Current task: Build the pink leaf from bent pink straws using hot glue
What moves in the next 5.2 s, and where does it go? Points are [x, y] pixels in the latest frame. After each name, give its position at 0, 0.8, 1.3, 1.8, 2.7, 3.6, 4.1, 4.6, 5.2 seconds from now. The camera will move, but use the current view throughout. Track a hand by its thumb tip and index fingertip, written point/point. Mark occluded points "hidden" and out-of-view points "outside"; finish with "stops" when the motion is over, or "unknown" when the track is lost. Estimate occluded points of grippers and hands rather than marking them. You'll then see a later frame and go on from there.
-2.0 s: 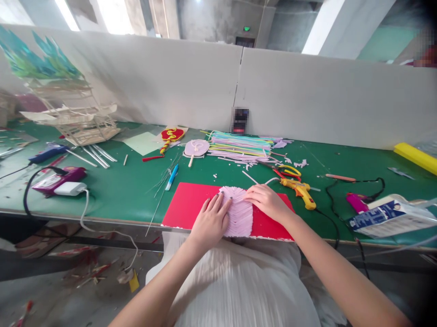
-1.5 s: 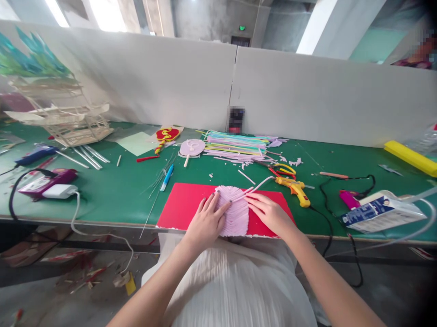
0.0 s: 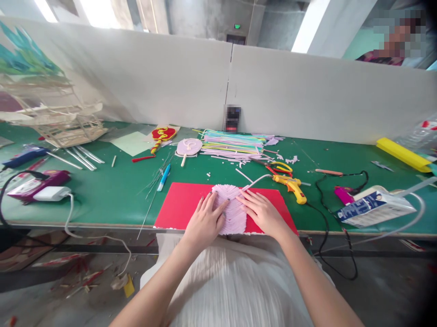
left hand: [222, 215]/[228, 201] [222, 215]/[229, 202] [222, 214]/[229, 202] [225, 216]/[227, 199] [226, 216]/[226, 198] [229, 221]/[227, 202] [229, 219]/[228, 201] stops
right hand: [244, 208]/[235, 197] [244, 208]/[235, 197] [244, 209]/[235, 198] [244, 209]/[235, 198] [244, 209]/[236, 198] [244, 209]/[236, 198] [245, 209]/[235, 198] [255, 201]/[247, 190] [291, 186]/[294, 190]

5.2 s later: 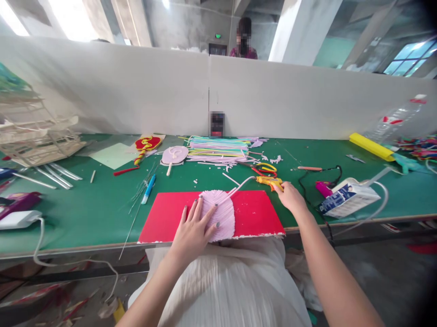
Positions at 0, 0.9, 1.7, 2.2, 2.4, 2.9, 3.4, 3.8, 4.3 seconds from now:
yellow hot glue gun: [274, 183] [253, 184] [253, 182] [251, 183] [250, 183] [252, 183] [249, 184] [246, 188] [242, 196]
long bent pink straw: [235, 191] [235, 191] [232, 197] [231, 196] [229, 191] [206, 173] [206, 183] [206, 186] [206, 186]
left hand: [214, 225]/[215, 207] [209, 213]/[212, 205] [215, 205]/[218, 207] [215, 205]/[218, 207] [211, 199]/[214, 200] [188, 185]/[189, 184] [190, 197]/[192, 197] [206, 212]/[210, 199] [208, 216]/[210, 201]
right hand: [276, 186]/[279, 189] [249, 193]/[258, 185] [246, 190]/[256, 188] [247, 195]/[253, 190] [248, 196]/[254, 190] [251, 205]/[255, 189] [244, 200]/[254, 189] [243, 199]/[253, 190] [247, 208]/[249, 195]

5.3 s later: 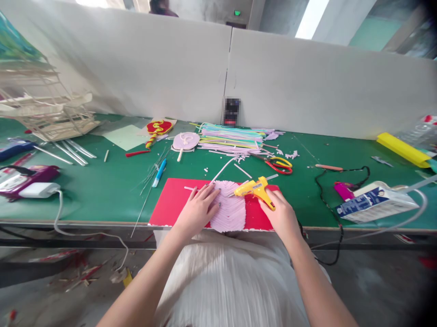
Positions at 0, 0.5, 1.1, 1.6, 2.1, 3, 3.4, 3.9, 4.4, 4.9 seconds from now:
yellow hot glue gun: [256, 189] [262, 188] [267, 186] [270, 183] [288, 174] [291, 180] stops
long bent pink straw: [217, 175] [217, 175] [217, 175] [217, 175] [217, 175] [218, 173] [218, 167] [249, 183] [246, 181] [243, 182]
right hand: [262, 200]/[262, 189] [266, 199]/[267, 188] [272, 198]/[272, 186] [277, 196]/[279, 185] [285, 179]/[296, 183] [254, 193]/[252, 192] [252, 194]/[248, 188] [249, 188]/[247, 184] [244, 184]/[245, 185] [244, 180]/[247, 180]

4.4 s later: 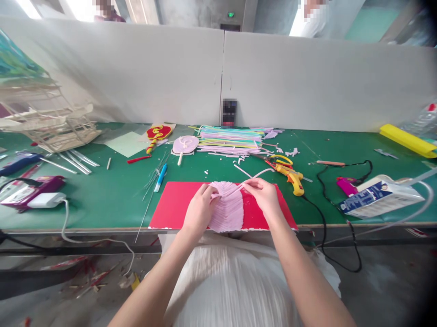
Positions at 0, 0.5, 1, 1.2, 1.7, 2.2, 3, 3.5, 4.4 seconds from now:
left hand: [217, 197]/[219, 197] [223, 211]/[224, 206] [222, 207]/[219, 191] [224, 209]/[221, 192] [224, 210]/[221, 194] [224, 210]/[221, 194] [226, 211]/[220, 194] [227, 214]/[226, 195] [227, 214]/[229, 198]

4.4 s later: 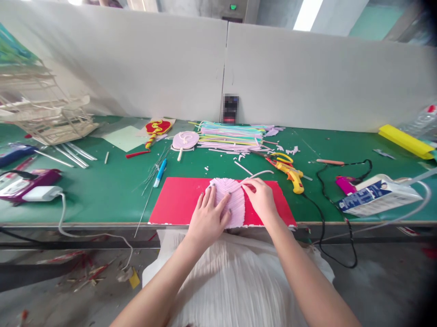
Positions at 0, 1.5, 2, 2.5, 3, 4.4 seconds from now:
right hand: [245, 185]/[242, 185] [238, 205]/[233, 192] stops

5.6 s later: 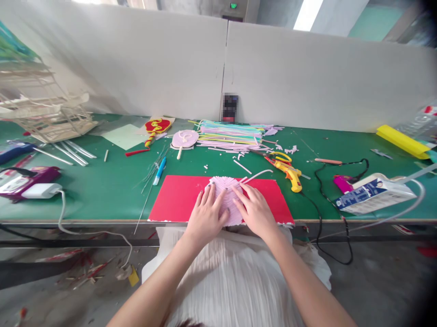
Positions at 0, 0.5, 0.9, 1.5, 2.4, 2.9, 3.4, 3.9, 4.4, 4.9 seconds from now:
pink straw leaf: [226, 201] [226, 201] [226, 201] [226, 201] [223, 194] [234, 184] [240, 196] [245, 193] [246, 189] [258, 181]
long bent pink straw: [247, 180] [247, 180] [247, 180] [247, 180] [253, 164] [252, 149] [271, 159] [277, 158] [275, 158] [277, 145]
left hand: [225, 209]/[225, 190] [225, 209]/[225, 191] [225, 209]/[224, 191] [210, 192]/[214, 181] [223, 173]/[218, 170] [229, 169]/[222, 171] [236, 167]/[233, 181] [237, 168]/[232, 183] [228, 166]/[232, 173] [210, 178]/[210, 171]
right hand: [237, 201]/[233, 187] [236, 202]/[235, 184] [235, 203]/[235, 183] [246, 195]/[245, 179] [264, 190]/[262, 180] [258, 184]/[249, 183] [242, 186]/[239, 184] [249, 180]/[247, 180] [252, 175]/[250, 174] [259, 166]/[255, 162]

